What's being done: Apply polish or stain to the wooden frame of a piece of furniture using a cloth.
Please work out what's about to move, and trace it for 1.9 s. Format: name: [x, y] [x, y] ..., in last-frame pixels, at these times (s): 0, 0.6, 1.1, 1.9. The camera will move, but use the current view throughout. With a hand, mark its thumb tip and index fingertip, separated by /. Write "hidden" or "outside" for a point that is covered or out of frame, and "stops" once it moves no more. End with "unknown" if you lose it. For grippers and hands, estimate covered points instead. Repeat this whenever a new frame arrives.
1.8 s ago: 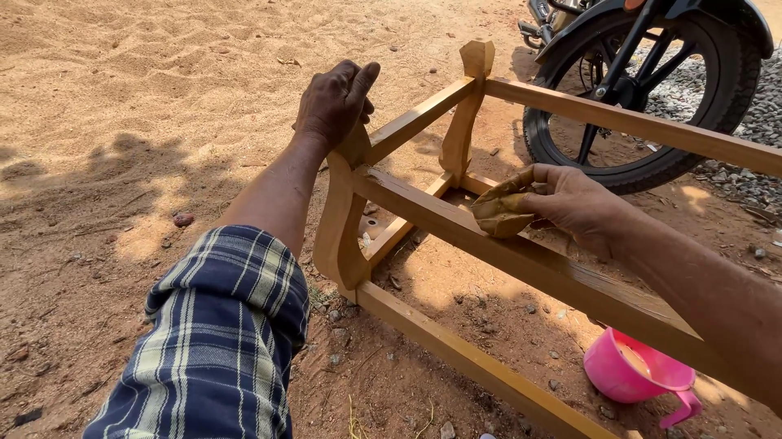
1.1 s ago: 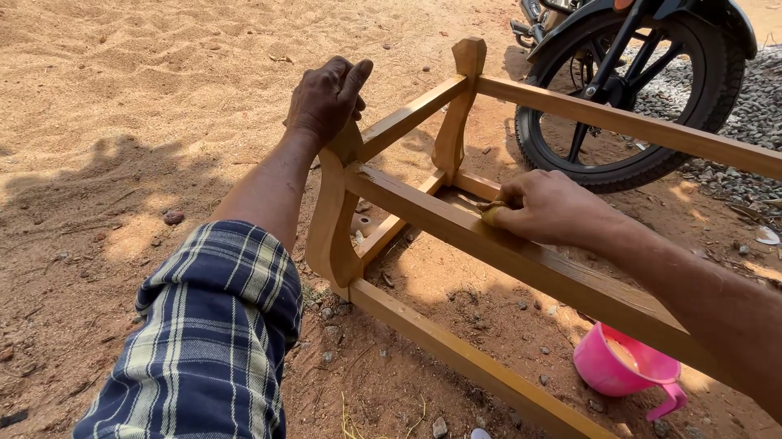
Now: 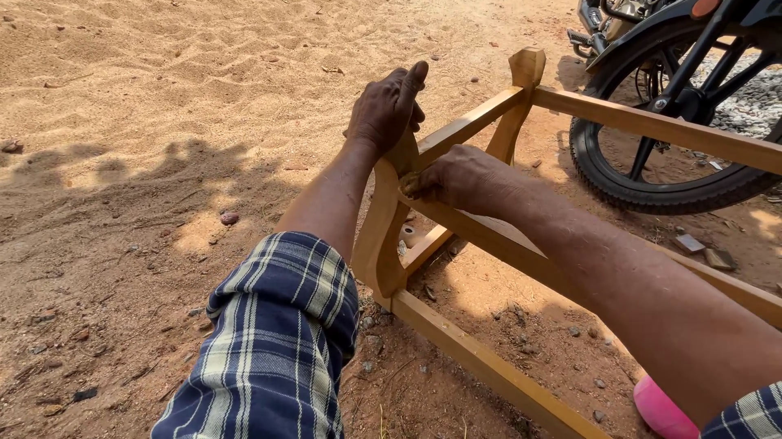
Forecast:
stained yellow-brown cloth: [411, 185] [692, 340] [757, 333] [468, 211]
left hand: [419, 65]/[421, 93] [433, 66]/[426, 90] [426, 68]/[419, 99] [440, 64]/[439, 91]
right hand: [422, 194]/[409, 195] [745, 377]/[695, 351] [664, 355]/[618, 325] [463, 259]/[466, 238]

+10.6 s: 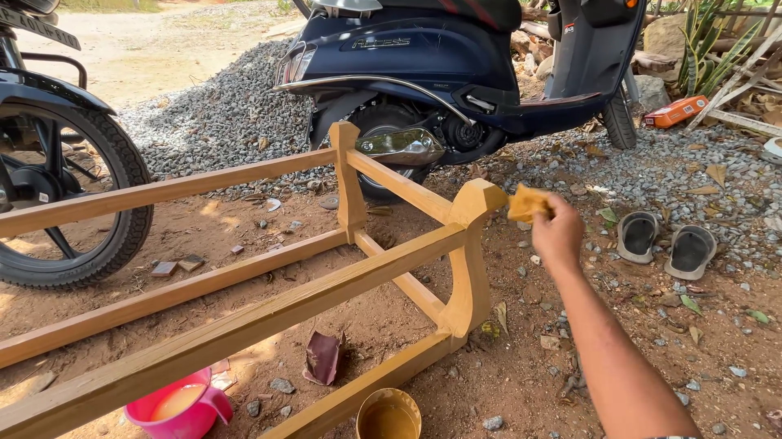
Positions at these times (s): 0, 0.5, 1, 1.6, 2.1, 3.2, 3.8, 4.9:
stained yellow-brown cloth: [527, 204] [479, 182] [493, 190] [463, 178] [462, 172] [462, 188] [489, 186] [485, 182]
right hand: [535, 212]/[528, 200] [487, 184]/[478, 174] [499, 198]/[487, 186] [477, 181]/[463, 171] [480, 172]/[461, 168] [471, 204]/[457, 205] [500, 195]/[483, 190] [495, 183]/[478, 182]

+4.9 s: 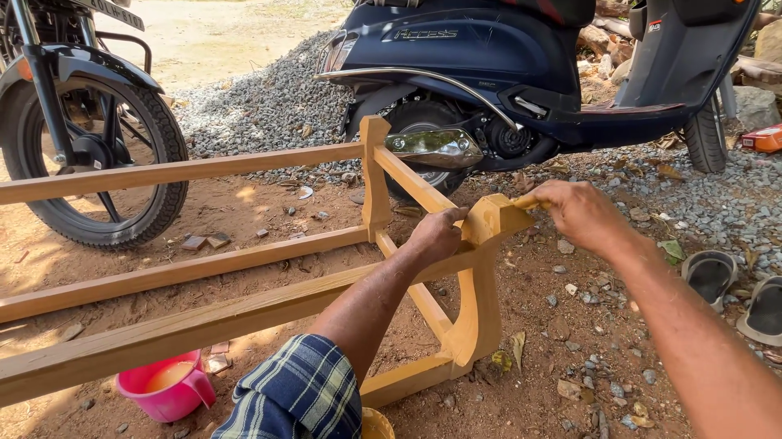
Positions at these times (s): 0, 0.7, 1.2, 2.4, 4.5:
stained yellow-brown cloth: [528, 201] [514, 220] [515, 260] [113, 436] outside
left hand: [453, 232]/[466, 209] [426, 236]/[438, 211] outside/[299, 413] outside unknown
right hand: [540, 204]/[519, 200] [530, 224]/[504, 224] [517, 268]/[502, 257] outside/[112, 429] [43, 393]/[34, 396]

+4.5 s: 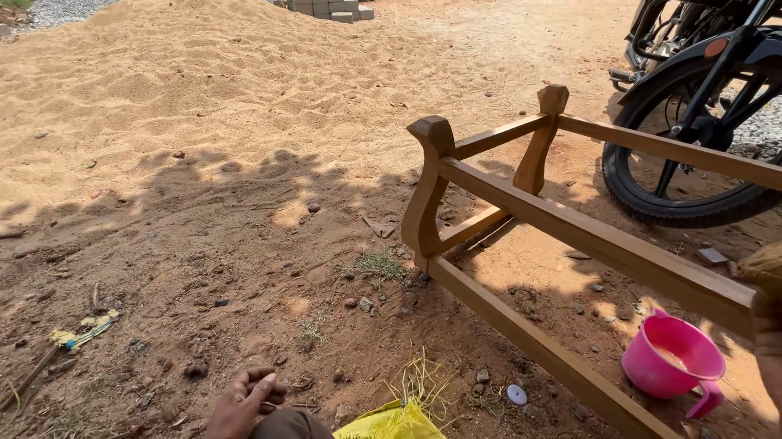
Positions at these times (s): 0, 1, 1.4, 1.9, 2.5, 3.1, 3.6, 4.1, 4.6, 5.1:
stained yellow-brown cloth: [760, 268] [610, 313] [497, 200] [415, 122] [430, 107] [416, 134] [446, 127] [437, 146] [445, 112] [435, 144]
left hand: [267, 376]/[269, 372] [454, 296]/[438, 289] [427, 262]/[416, 253] [422, 249]/[403, 234] [430, 240]/[412, 228] [429, 245]/[413, 232] [426, 242]/[410, 229] [428, 244]/[412, 231] [430, 246]/[415, 233] [433, 232]/[414, 218]
right hand: outside [633, 390]/[631, 358] [507, 195]/[500, 186] [409, 119]/[415, 112] [433, 115]/[431, 104] [427, 145]/[409, 144] [459, 121]/[441, 131] [438, 141]/[452, 134] [450, 112]/[451, 102] [450, 142]/[428, 146]

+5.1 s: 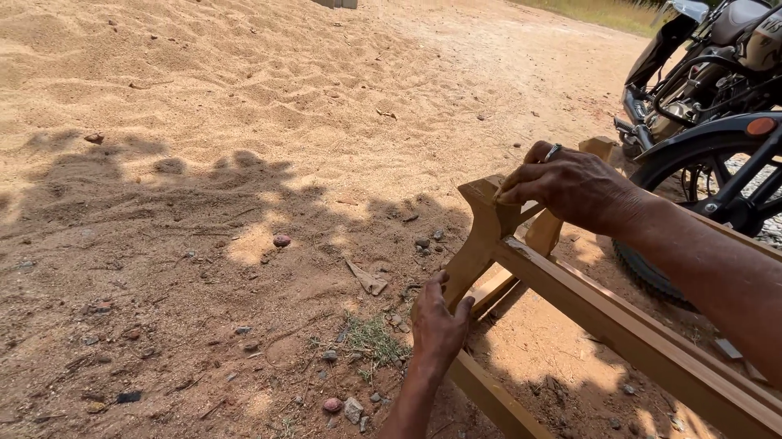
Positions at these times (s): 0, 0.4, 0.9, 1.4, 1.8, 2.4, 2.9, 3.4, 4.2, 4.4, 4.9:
stained yellow-brown cloth: [506, 193] [488, 180] [496, 176] [542, 157] [500, 171] [502, 171] [499, 145] [525, 190] [553, 216] [537, 227] [530, 201]
left hand: [473, 300]/[444, 274] [486, 277]/[463, 247] [473, 274]/[460, 251] [468, 276]/[458, 250] [477, 275]/[459, 251] [475, 275]/[459, 251] [477, 275]/[460, 251] [475, 276]/[461, 252] [484, 277]/[464, 252] stops
right hand: [530, 193]/[496, 194] [508, 195]/[483, 193] [512, 182]/[492, 188] [550, 160]/[531, 158] [516, 167]/[494, 166] [520, 178]/[496, 177] [516, 144]/[493, 140] [540, 199]/[522, 203] [548, 219]/[553, 203] [537, 230]/[535, 223] [524, 203]/[523, 201]

